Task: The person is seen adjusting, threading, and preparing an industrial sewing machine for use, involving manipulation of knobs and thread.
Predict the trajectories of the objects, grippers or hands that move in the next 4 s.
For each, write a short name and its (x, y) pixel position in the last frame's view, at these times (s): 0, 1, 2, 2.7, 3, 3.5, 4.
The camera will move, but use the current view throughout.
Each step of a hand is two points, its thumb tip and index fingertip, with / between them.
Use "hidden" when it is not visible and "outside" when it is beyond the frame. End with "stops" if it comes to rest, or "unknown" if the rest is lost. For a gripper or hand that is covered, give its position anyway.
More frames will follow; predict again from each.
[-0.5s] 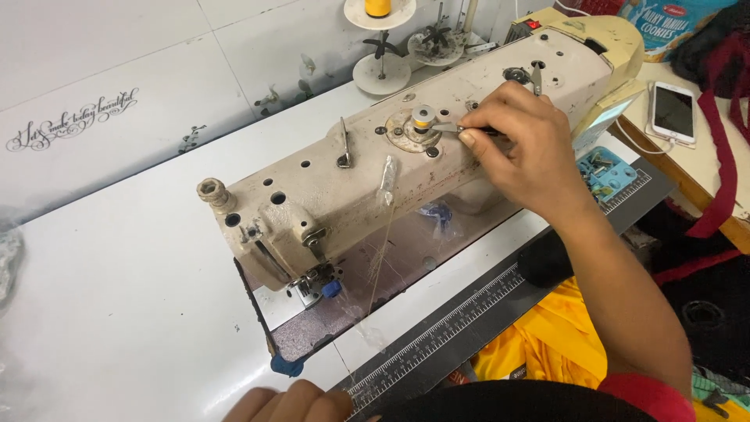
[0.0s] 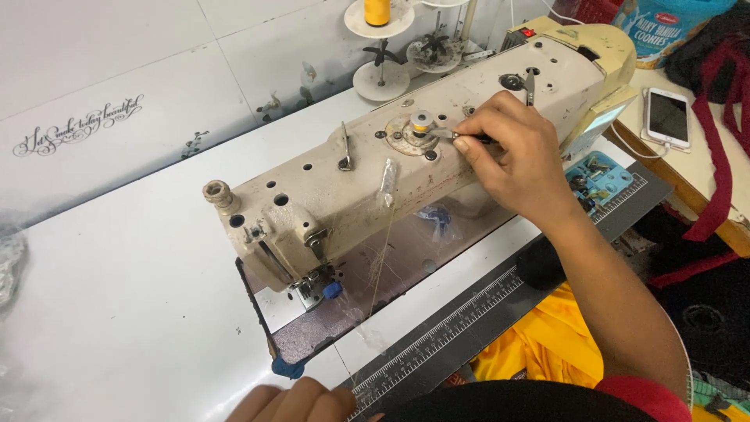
left hand: (390, 411)/(348, 414) (383, 410)/(347, 414) (399, 407)/(344, 417) (370, 405)/outside (375, 419)/outside (372, 398)/(349, 419) (379, 415)/outside

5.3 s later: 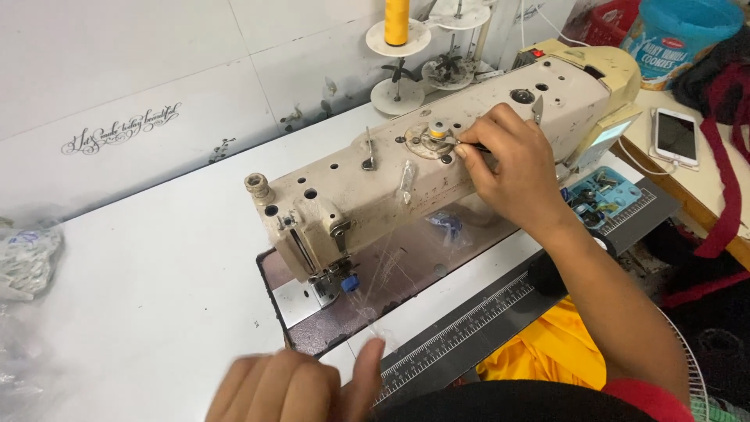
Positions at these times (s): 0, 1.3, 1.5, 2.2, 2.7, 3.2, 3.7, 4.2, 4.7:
metal tweezers and snips: (469, 145) (467, 146) (471, 145) (460, 149) (462, 148) (467, 154) (466, 151) (497, 280) (479, 299)
metal bobbin with yellow thread: (438, 130) (438, 130) (438, 130) (420, 225) (364, 288) (346, 312) (329, 333) (315, 352) (315, 352)
strand of yellow thread: (377, 270) (368, 202) (368, 203) (364, 230) (349, 217) (360, 217) hidden hidden hidden
left hand: (375, 332)/(333, 407) (378, 246)/(375, 305) (382, 247)/(376, 310) (297, 300)/(315, 369) (325, 247)/(316, 305) (359, 268)/(335, 303) (358, 277)/(325, 270) (449, 142)/(429, 138) (424, 127)/(412, 148)
right hand: (461, 145)/(463, 146) (461, 144)/(462, 144) (464, 144)/(466, 145) (456, 150)/(460, 151) (456, 149)/(462, 150) (459, 155)/(463, 150) (466, 151)/(468, 150) (491, 274)/(485, 271) (492, 296)/(483, 297)

